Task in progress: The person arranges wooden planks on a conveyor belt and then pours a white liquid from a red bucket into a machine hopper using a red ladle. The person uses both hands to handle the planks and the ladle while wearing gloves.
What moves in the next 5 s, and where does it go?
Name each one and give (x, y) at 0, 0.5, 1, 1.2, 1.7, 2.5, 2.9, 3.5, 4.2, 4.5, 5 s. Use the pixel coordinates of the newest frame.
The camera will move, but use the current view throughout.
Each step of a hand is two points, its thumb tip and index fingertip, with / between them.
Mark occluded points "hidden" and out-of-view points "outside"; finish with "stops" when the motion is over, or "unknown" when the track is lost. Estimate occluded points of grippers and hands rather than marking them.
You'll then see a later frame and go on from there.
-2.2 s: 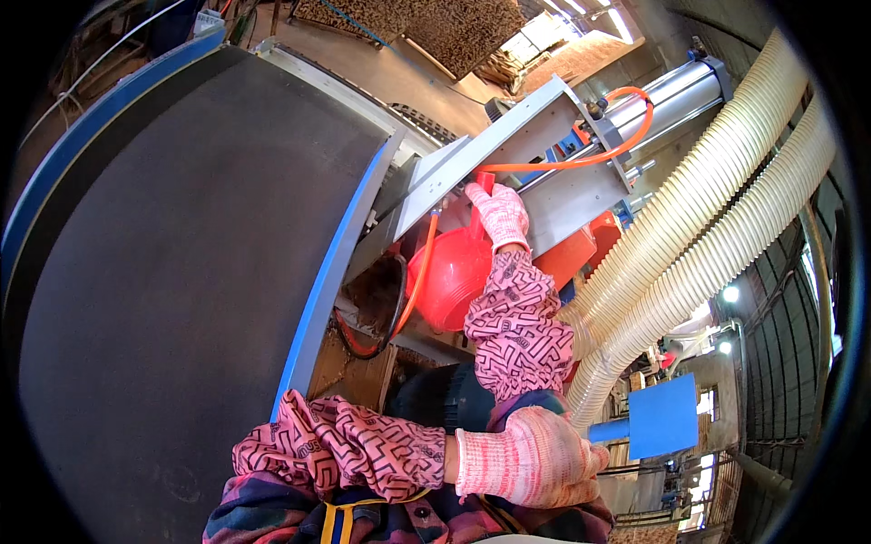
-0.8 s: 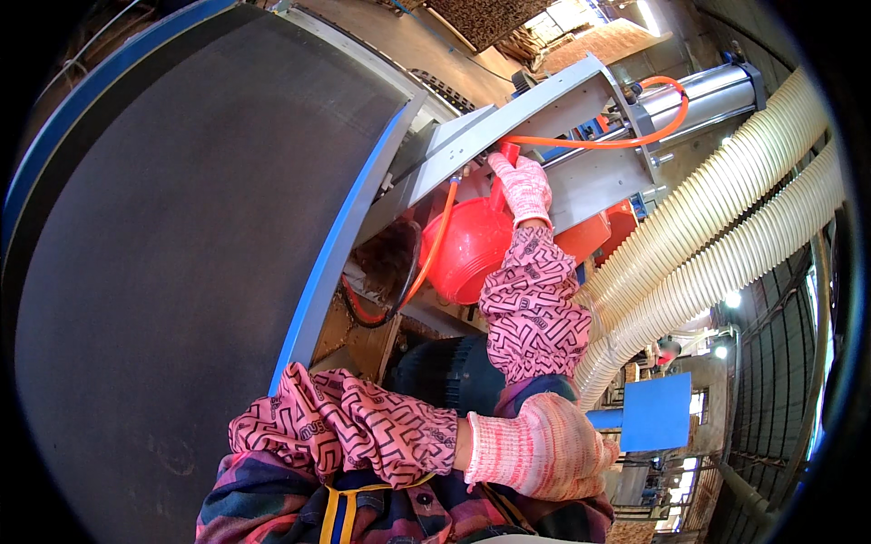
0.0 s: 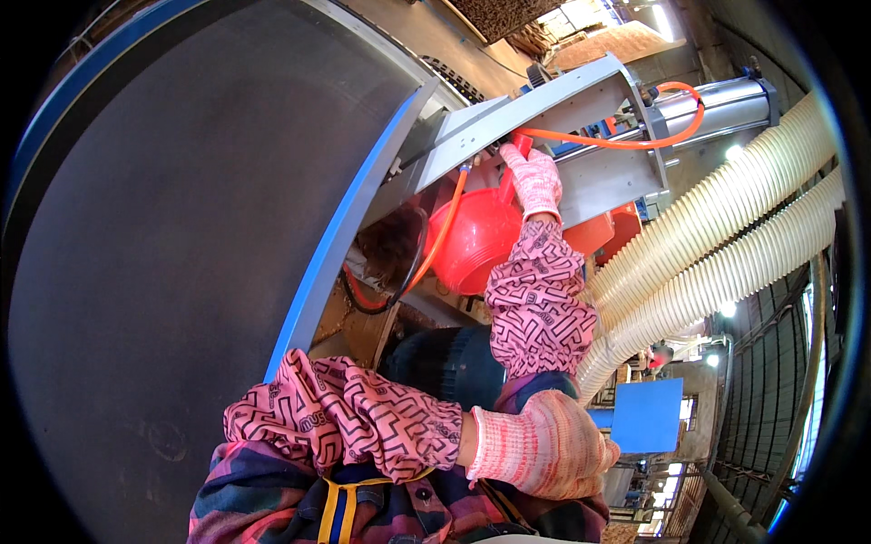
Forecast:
red plastic ladle: (475, 239) (479, 242) (476, 238) (474, 236) (477, 238) (479, 235) (480, 232) (496, 230) stops
left hand: (580, 444)/(598, 437) (592, 445)/(598, 433) (605, 436)/(607, 418) (593, 430)/(609, 425) (605, 430)/(592, 413) (584, 451)/(580, 440) (575, 458)/(570, 448) (554, 446)/(552, 428) (544, 462)/(536, 441) (545, 454)/(536, 433) (545, 479)/(540, 463)
right hand: (505, 145)/(515, 159) (507, 147)/(518, 160) (506, 144)/(517, 158) (504, 142)/(516, 156) (506, 144)/(515, 157) (504, 149)/(527, 155) (516, 158)/(536, 163) (536, 148)/(551, 161) (542, 148)/(556, 156) stops

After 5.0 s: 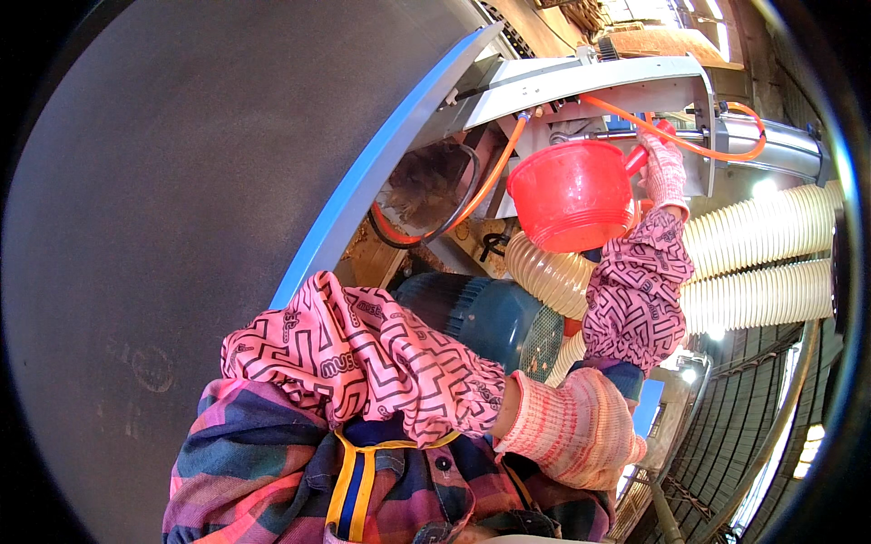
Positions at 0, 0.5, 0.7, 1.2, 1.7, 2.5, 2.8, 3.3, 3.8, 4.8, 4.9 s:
left hand: (601, 472)/(597, 455) (602, 473)/(593, 456) (602, 468)/(600, 451) (606, 454)/(604, 440) (603, 470)/(599, 456) (600, 477)/(599, 458) (602, 477)/(599, 460) (603, 486)/(604, 466) unknown

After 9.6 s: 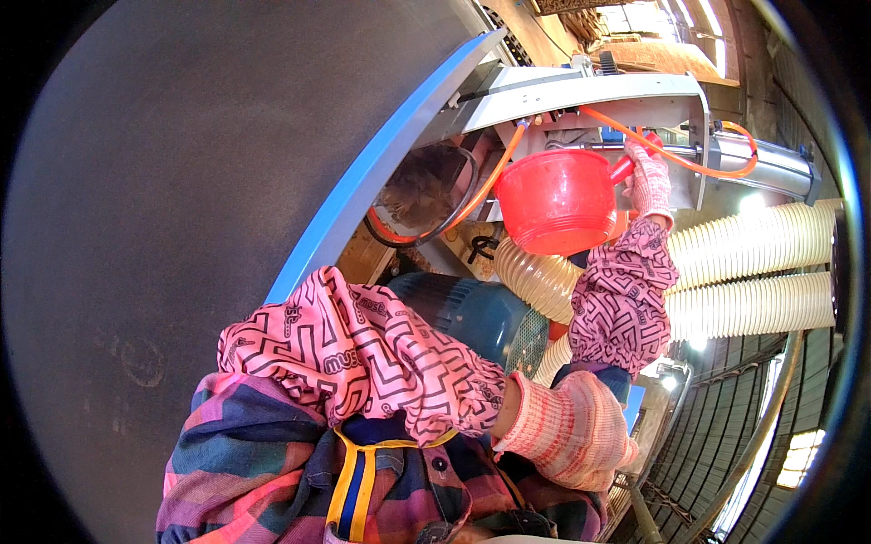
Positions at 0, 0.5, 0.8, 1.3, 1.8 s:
left hand: (585, 481)/(588, 467) (585, 478)/(587, 458) (589, 480)/(582, 457) (590, 471)/(594, 449) (583, 475)/(588, 449)

